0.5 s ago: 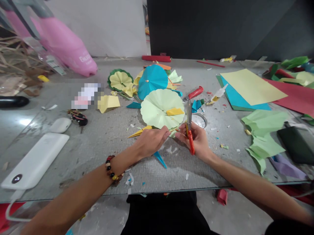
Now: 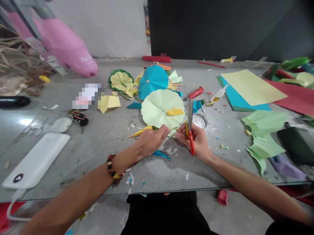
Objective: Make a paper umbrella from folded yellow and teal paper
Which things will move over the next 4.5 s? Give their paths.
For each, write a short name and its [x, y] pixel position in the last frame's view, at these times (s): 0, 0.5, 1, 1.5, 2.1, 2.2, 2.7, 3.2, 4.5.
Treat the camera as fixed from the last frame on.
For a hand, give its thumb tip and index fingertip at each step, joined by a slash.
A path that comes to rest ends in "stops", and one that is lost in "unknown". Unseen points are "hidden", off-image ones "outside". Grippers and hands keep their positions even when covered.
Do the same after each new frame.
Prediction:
scissors with red and yellow handles: [190, 129] [179, 145] [186, 136] [193, 124] [193, 127] [193, 127] [194, 125] [194, 130] [198, 135]
folded pale yellow paper: [172, 129] [159, 118] [166, 126] [172, 130] [176, 132] [177, 132] [174, 131] [176, 133] [172, 137]
folded teal paper: [161, 155] [162, 149] [164, 148] [172, 136] [174, 134] [174, 134] [173, 134] hidden [172, 140]
left hand: [169, 131]/[166, 133] [157, 126]/[158, 125] [164, 130]/[164, 130] [170, 132]/[167, 132] [173, 135]/[170, 135] [174, 136]/[170, 136] [170, 135]/[169, 134] [173, 137]/[172, 136] [175, 141]/[173, 137]
right hand: [175, 136]/[180, 131] [168, 162]/[167, 152] [169, 151]/[174, 141] [175, 138]/[179, 131] [174, 139]/[181, 132] [174, 138]/[181, 131] [177, 133]/[181, 130] [175, 139]/[181, 133] [177, 139]/[184, 136]

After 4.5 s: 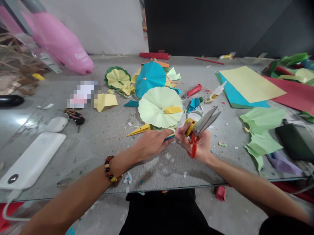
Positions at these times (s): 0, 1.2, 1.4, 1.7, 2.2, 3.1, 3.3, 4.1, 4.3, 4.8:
scissors with red and yellow handles: [195, 133] [191, 129] [191, 129] [191, 129] [192, 129] [190, 129] [190, 128] [192, 131] [189, 143] [187, 141]
folded pale yellow paper: [170, 135] [165, 146] [168, 144] [169, 140] [160, 136] [161, 139] [159, 137] [165, 141] stops
folded teal paper: [170, 138] [164, 148] [168, 146] [169, 142] [160, 138] [162, 141] [160, 139] [166, 143] [165, 147] [164, 146]
left hand: [173, 139]/[171, 135] [176, 146]/[163, 151] [177, 147]/[170, 147] [174, 142]/[171, 145] [173, 136]/[159, 143] [175, 141]/[159, 146] [172, 136]/[158, 145] [170, 141]/[167, 145] [171, 145]/[169, 147] [173, 144]/[168, 144]
right hand: [175, 137]/[181, 134] [173, 136]/[179, 132] [174, 135]/[180, 132] [173, 135]/[180, 132] [174, 135]/[180, 132] [173, 135]/[179, 131] [173, 135]/[179, 130] [172, 139]/[179, 135] [168, 149]/[176, 142] [168, 148]/[174, 142]

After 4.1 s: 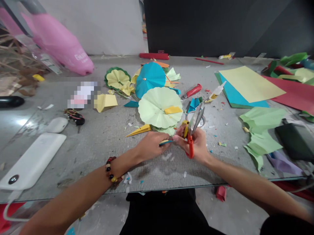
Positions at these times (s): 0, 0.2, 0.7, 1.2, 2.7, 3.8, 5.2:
scissors with red and yellow handles: [191, 131] [189, 143] [187, 141] [187, 142] [194, 130] [190, 116] [209, 121]
folded pale yellow paper: [165, 142] [166, 144] [166, 143] [166, 143] [171, 134] [167, 129] [175, 134]
folded teal paper: [166, 143] [165, 147] [164, 146] [164, 146] hidden [169, 129] [177, 135]
left hand: [170, 142]/[167, 145] [171, 145]/[169, 147] [173, 144]/[168, 144] [170, 143]/[169, 142] [172, 138]/[174, 135] [163, 134]/[170, 127] [173, 139]/[177, 134]
right hand: [172, 139]/[179, 135] [168, 149]/[176, 142] [168, 148]/[174, 143] [168, 147]/[174, 143] [174, 136]/[181, 133] [177, 130]/[184, 133] [178, 136]/[185, 129]

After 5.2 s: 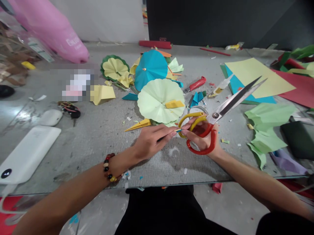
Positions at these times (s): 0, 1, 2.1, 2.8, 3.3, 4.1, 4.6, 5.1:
scissors with red and yellow handles: [215, 117] [214, 117] [206, 119] [206, 119] [204, 119] [212, 117] [211, 119] [192, 123]
folded pale yellow paper: [177, 130] [174, 124] [172, 122] [175, 128] [175, 129] [175, 131] [176, 131] [171, 123]
folded teal paper: [178, 131] [175, 125] [173, 123] [177, 129] [177, 130] [177, 132] [177, 132] [172, 125]
left hand: [174, 135]/[179, 130] [172, 129]/[177, 124] [171, 126]/[175, 122] [173, 133]/[177, 128] [175, 134]/[177, 131] [175, 136]/[170, 134] [174, 135]/[168, 134] [168, 130]/[165, 130]

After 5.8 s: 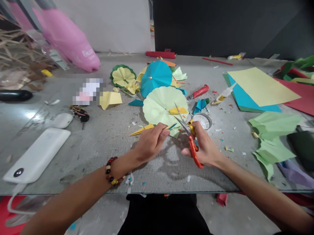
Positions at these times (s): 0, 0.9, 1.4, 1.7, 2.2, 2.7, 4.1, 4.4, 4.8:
right hand: [179, 152]/[189, 134] [178, 152]/[190, 140] stops

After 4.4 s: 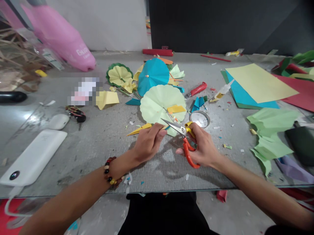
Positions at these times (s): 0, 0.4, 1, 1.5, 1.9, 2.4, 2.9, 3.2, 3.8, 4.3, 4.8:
scissors with red and yellow handles: [184, 132] [183, 132] [182, 132] [183, 133] [184, 132] [183, 132] [182, 132] [183, 130] [184, 129] [189, 129] [192, 119]
right hand: [176, 149]/[189, 138] [176, 149]/[189, 138] [177, 147]/[189, 139] [177, 147]/[189, 139] [178, 145]/[190, 139] [177, 146]/[188, 138] [177, 147]/[188, 138] [179, 145]/[189, 135] [181, 143]/[192, 137] [179, 141]/[189, 133] [184, 132]/[190, 123]

